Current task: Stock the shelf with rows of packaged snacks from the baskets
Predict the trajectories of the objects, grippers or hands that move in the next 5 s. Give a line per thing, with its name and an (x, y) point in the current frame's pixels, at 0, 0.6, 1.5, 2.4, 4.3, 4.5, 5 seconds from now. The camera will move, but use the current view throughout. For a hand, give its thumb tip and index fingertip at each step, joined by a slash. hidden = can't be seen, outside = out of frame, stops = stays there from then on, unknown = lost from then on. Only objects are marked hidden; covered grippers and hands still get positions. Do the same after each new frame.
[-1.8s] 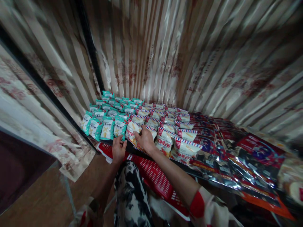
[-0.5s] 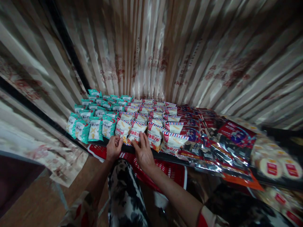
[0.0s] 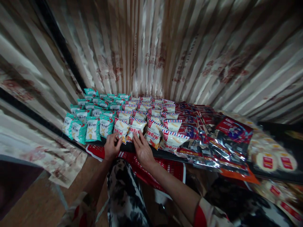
red and silver foil snack pouch: hidden hidden hidden hidden (226, 142) (225, 142) (230, 147)
left hand: (121, 139)/(118, 133) (125, 141)/(123, 133) (210, 164)/(205, 153) (205, 143)/(191, 132) (220, 147)/(213, 134) (222, 148)/(211, 134) (221, 145)/(211, 133)
right hand: (137, 146)/(131, 138) (142, 153)/(136, 145) (215, 130)/(208, 127) (196, 114)/(195, 112) (208, 116)/(208, 112) (209, 116)/(209, 114) (213, 117)/(214, 114)

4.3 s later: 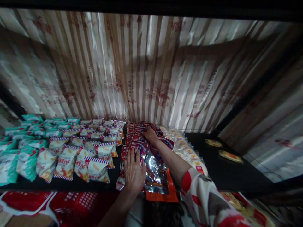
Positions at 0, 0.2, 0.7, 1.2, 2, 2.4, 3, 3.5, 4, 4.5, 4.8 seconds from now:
red and silver foil snack pouch: (127, 163) (127, 163) (127, 163) (127, 163) (127, 163) (132, 167) (131, 167) (130, 167) (131, 164) (131, 157) (131, 153)
red and silver foil snack pouch: (141, 158) (141, 158) (143, 163) (158, 168) (165, 175) (159, 177) (161, 182) (171, 176) (175, 175) stops
red and silver foil snack pouch: (165, 146) (165, 146) (165, 146) hidden hidden hidden hidden (165, 140) (167, 141) stops
left hand: (141, 163)/(138, 151) (143, 164)/(137, 151) (142, 161)/(137, 150) (154, 158)/(151, 149) (157, 160)/(154, 150) (130, 167)/(122, 158) (128, 167)/(122, 159) (128, 166)/(123, 159) (128, 163)/(123, 156) (128, 158)/(123, 150) (127, 155)/(121, 148)

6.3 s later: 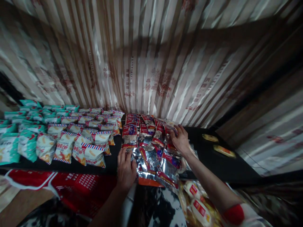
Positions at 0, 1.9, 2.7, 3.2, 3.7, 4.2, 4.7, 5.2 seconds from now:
red and silver foil snack pouch: (172, 140) (171, 142) (171, 142) (171, 142) (171, 142) (171, 142) (171, 142) (176, 147)
left hand: (132, 160)/(132, 150) (130, 165)/(131, 152) (129, 165)/(131, 152) (130, 165)/(132, 152) (131, 165)/(132, 152) (129, 166)/(131, 152) (130, 166)/(131, 152) (138, 159)/(140, 151)
right hand: (171, 131)/(172, 126) (127, 127)/(131, 120) (128, 127)/(133, 121) (129, 122)/(135, 118) (129, 123)/(133, 118) (121, 129)/(123, 124) (122, 125)/(124, 121) (175, 132)/(176, 129)

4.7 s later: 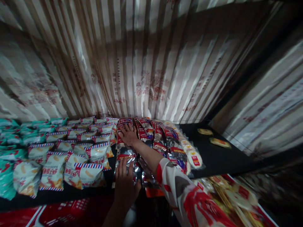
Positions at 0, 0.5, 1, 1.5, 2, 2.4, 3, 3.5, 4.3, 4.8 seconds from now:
red and silver foil snack pouch: (175, 145) (179, 149) (178, 144) (180, 144) (163, 153) (146, 154) (126, 166) (122, 166) (124, 165) (122, 168)
left hand: (134, 178)/(133, 162) (143, 171)/(143, 160) (175, 148)/(169, 140) (177, 143)/(175, 137) (158, 160)/(155, 151) (129, 184)/(125, 173) (121, 194)/(118, 179) (130, 190)/(124, 175) (130, 188)/(124, 173) (130, 188)/(126, 172)
right hand: (119, 133)/(121, 128) (175, 132)/(175, 129) (180, 145)/(180, 139) (185, 141)/(186, 136) (168, 149)/(165, 145) (148, 149)/(148, 145) (128, 163)/(131, 151) (126, 168)/(127, 152) (118, 163)/(118, 154) (140, 154)/(136, 150)

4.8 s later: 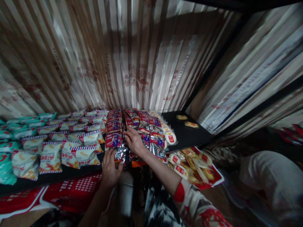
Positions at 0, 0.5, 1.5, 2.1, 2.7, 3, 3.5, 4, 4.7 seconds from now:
red and silver foil snack pouch: (158, 147) (158, 147) (162, 150) (160, 156) (140, 144) (129, 134) (121, 122) (115, 118) (115, 117)
left hand: (119, 161)/(116, 151) (142, 151)/(143, 146) (156, 151)/(149, 140) (155, 160)/(155, 157) (136, 153)/(132, 150) (126, 148)/(124, 150) (118, 136)/(113, 128) (118, 129)/(116, 122) (117, 125)/(115, 120)
right hand: (126, 136)/(123, 133) (163, 135)/(165, 132) (168, 144)/(170, 139) (168, 146)/(166, 143) (142, 137)/(143, 135) (131, 126)/(132, 127) (121, 119)/(122, 117) (119, 116)/(119, 112) (114, 114)/(116, 113)

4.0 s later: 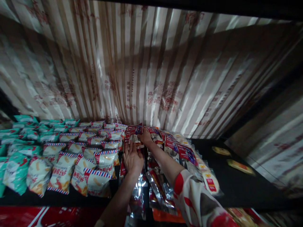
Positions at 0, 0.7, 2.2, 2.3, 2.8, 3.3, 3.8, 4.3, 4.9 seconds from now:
red and silver foil snack pouch: (189, 161) (189, 161) (190, 167) (191, 168) (194, 168) (204, 175) (150, 157) (134, 139) (134, 139)
left hand: (137, 153)/(135, 143) (136, 147)/(134, 140) (188, 177)/(183, 169) (189, 178)/(185, 170) (199, 184)/(194, 175) (203, 174)/(200, 178) (147, 165)/(146, 163) (133, 151)/(131, 145) (131, 152)/(132, 147)
right hand: (139, 136)/(139, 130) (133, 132)/(135, 131) (209, 182)/(204, 175) (209, 184)/(204, 177) (212, 182)/(209, 175) (223, 184)/(220, 174) (157, 155)/(156, 153) (140, 138)/(140, 133) (140, 139)/(138, 137)

